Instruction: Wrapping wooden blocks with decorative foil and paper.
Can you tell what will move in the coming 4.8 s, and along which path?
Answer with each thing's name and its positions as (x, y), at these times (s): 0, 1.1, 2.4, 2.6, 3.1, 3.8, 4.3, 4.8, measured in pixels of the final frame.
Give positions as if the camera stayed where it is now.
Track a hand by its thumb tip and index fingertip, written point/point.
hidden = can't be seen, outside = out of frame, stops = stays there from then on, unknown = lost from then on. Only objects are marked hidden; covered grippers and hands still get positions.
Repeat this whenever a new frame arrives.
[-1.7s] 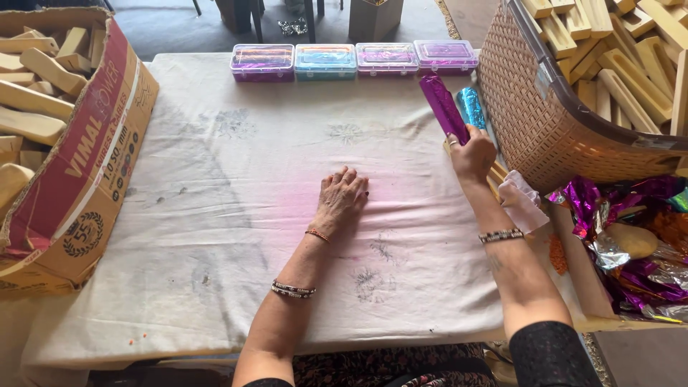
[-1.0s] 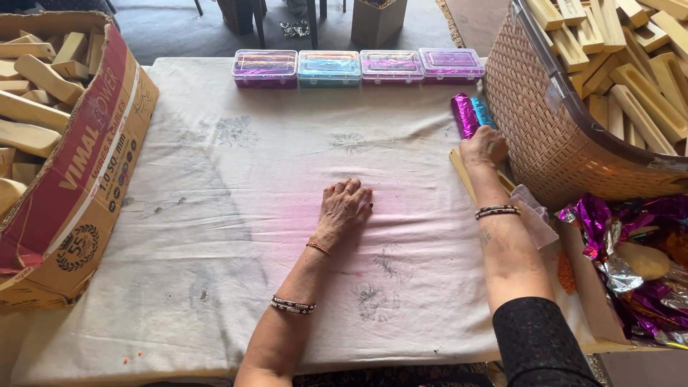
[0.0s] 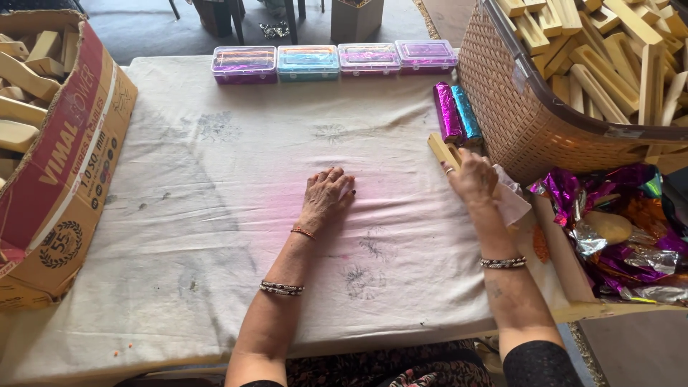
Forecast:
slotted wooden block: (446, 157) (384, 190) (381, 185) (383, 183) (385, 182) (468, 161) (496, 96) (561, 74)
left hand: (353, 193)/(352, 177) (366, 200)/(362, 186) (368, 199)/(357, 166) (366, 197)/(355, 166) (364, 198)/(359, 173) stops
right hand: (446, 163)/(460, 155) (405, 180)/(407, 178) (401, 188)/(408, 165) (413, 179)/(415, 161) (408, 190)/(408, 169) (471, 182)/(492, 168) (510, 122)/(533, 110) (610, 83)/(618, 79)

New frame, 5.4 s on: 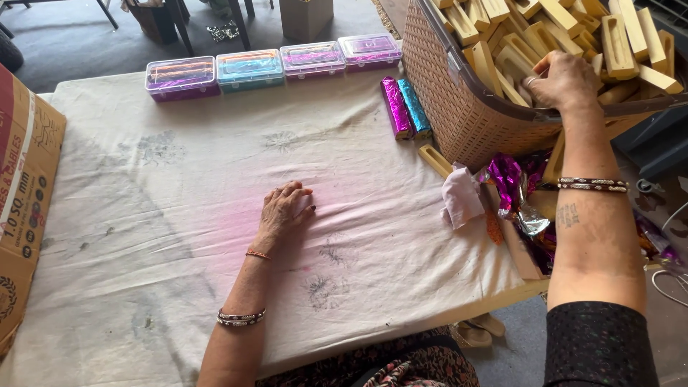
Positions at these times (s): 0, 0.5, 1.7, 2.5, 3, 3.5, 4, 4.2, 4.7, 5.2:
slotted wooden block: hidden (647, 38) (606, 190) (408, 223) stops
slotted wooden block: (556, 159) (556, 159) (556, 159) (627, 150) (606, 158) (595, 184) (656, 223) outside hidden hidden
slotted wooden block: hidden (587, 132) (587, 132) (587, 132) (584, 137) (581, 139) (616, 167) (659, 154) hidden hidden
right hand: (524, 80)/(538, 72) (634, 37)/(645, 37) (588, 181)/(583, 179) (590, 156)/(613, 153) (578, 157)/(586, 159) (578, 165)/(582, 170) (633, 204)/(654, 204) (668, 196)/(679, 195) (560, 28)/(575, 25) (660, 135)/(640, 132)

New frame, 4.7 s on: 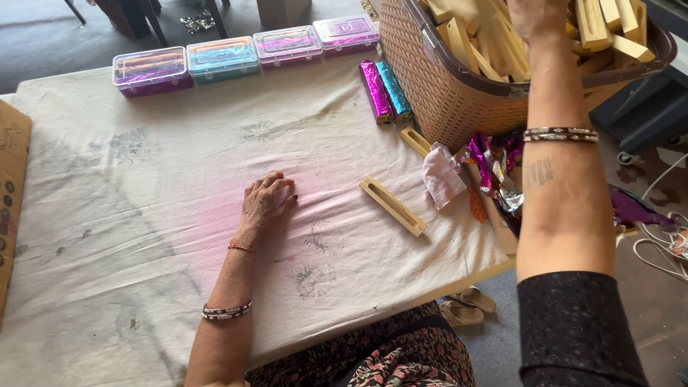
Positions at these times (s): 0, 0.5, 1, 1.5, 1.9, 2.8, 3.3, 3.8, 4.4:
slotted wooden block: (417, 144) (417, 144) (417, 144) (417, 144) (417, 144) (417, 144) (407, 141) (358, 185) (355, 177)
slotted wooden block: (392, 206) (392, 206) (392, 206) (392, 206) (392, 206) (360, 200) (370, 211) (358, 213) (322, 190)
left hand: (293, 200)/(290, 181) (296, 204)/(292, 186) (296, 204)/(292, 187) (296, 204)/(292, 186) (295, 203)/(291, 186) (297, 201)/(292, 185) (335, 211)/(329, 179) (335, 217)/(326, 204) (302, 202)/(291, 183)
right hand: outside (639, 103)/(620, 101) (613, 103)/(580, 100) (600, 94)/(550, 95) (589, 116)/(565, 112) (354, 196)/(355, 183) (409, 147)/(409, 140) (349, 188)/(338, 176) (370, 184)/(363, 166)

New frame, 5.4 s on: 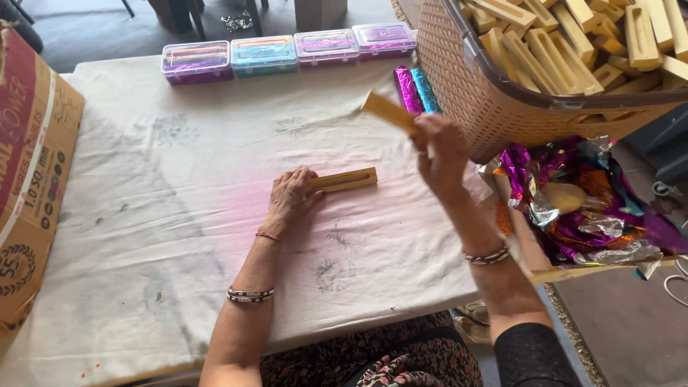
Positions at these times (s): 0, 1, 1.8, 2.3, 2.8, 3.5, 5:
slotted wooden block: (393, 115) (516, 62) stops
slotted wooden block: (341, 181) (343, 183) (344, 182) (339, 180) (342, 177) (361, 187) (355, 185)
slotted wooden block: hidden hidden (544, 22) (348, 156) (333, 171) (323, 168) (323, 168)
pale pink wiping cloth: (468, 183) (468, 183) (468, 183) (468, 183) (463, 172) (319, 183) (346, 189)
left hand: (323, 194)/(315, 176) (327, 195)/(317, 177) (326, 195)/(317, 177) (330, 198)/(310, 153) (319, 185)/(318, 168) (338, 196)/(331, 194) (348, 199)/(339, 184)
right hand: (418, 133)/(420, 121) (542, 64)/(543, 58) (558, 48)/(555, 39) (361, 157)/(360, 155) (419, 184)/(429, 166) (332, 188)/(327, 172) (352, 204)/(339, 176)

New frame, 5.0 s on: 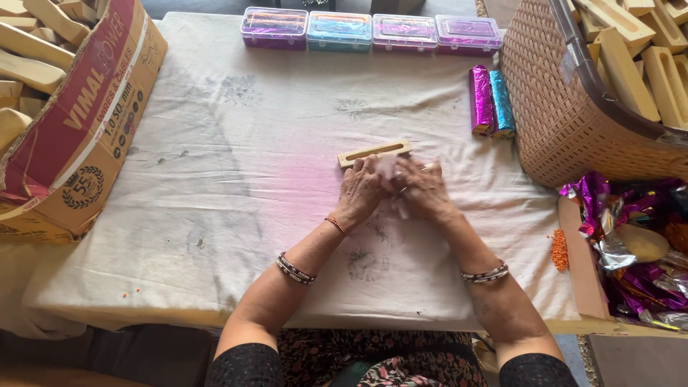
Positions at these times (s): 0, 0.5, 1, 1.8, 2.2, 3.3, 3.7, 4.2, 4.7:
slotted wooden block: (400, 175) (408, 172) (400, 171) (406, 166) (399, 164) (332, 133) stops
slotted wooden block: (374, 153) (374, 153) (374, 153) (374, 153) (374, 153) (374, 153) (372, 152) (402, 173) (396, 167)
pale pink wiping cloth: (391, 177) (371, 164) (428, 137) (363, 167) (431, 137) (413, 152) (427, 169) (364, 162) (433, 140)
left hand: (389, 188)/(383, 172) (383, 187)/(375, 173) (382, 185)/(381, 169) (375, 178)/(372, 175) (381, 174)/(371, 167) (323, 148)/(310, 140) (361, 169)/(358, 149) (384, 186)/(379, 179) (382, 172)/(380, 161)
right hand: (392, 194)/(385, 164) (390, 173)/(391, 158) (430, 154)/(429, 150) (391, 173)/(387, 158) (430, 155)/(436, 148) (431, 163)/(417, 141) (444, 192)/(427, 163) (389, 175)/(379, 154) (439, 147)/(441, 143)

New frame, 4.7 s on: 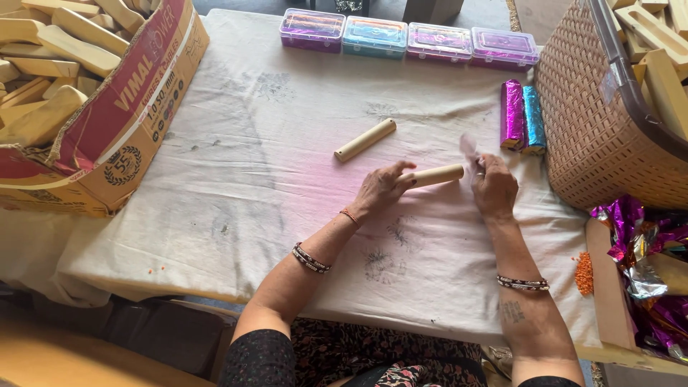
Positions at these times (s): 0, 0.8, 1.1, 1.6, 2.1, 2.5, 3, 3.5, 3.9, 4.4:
pale pink wiping cloth: (470, 153) (435, 163) (425, 163) (430, 165) (437, 167) (432, 167) (431, 166) (431, 167) (390, 171) (464, 142)
left hand: (414, 180)/(413, 169) (414, 190)/(419, 176) (446, 236)/(452, 228) (421, 342)/(423, 330) (405, 379)/(409, 377) outside outside (407, 187)/(408, 160) (401, 186)/(400, 181) (413, 179)/(416, 169)
right hand: (474, 160)/(477, 156) (448, 168)/(451, 155) (436, 174)/(431, 159) (445, 173)/(442, 160) (452, 176)/(448, 165) (448, 176)/(445, 165) (449, 176)/(445, 164) (447, 176)/(444, 164) (411, 184)/(410, 163) (467, 162)/(469, 153)

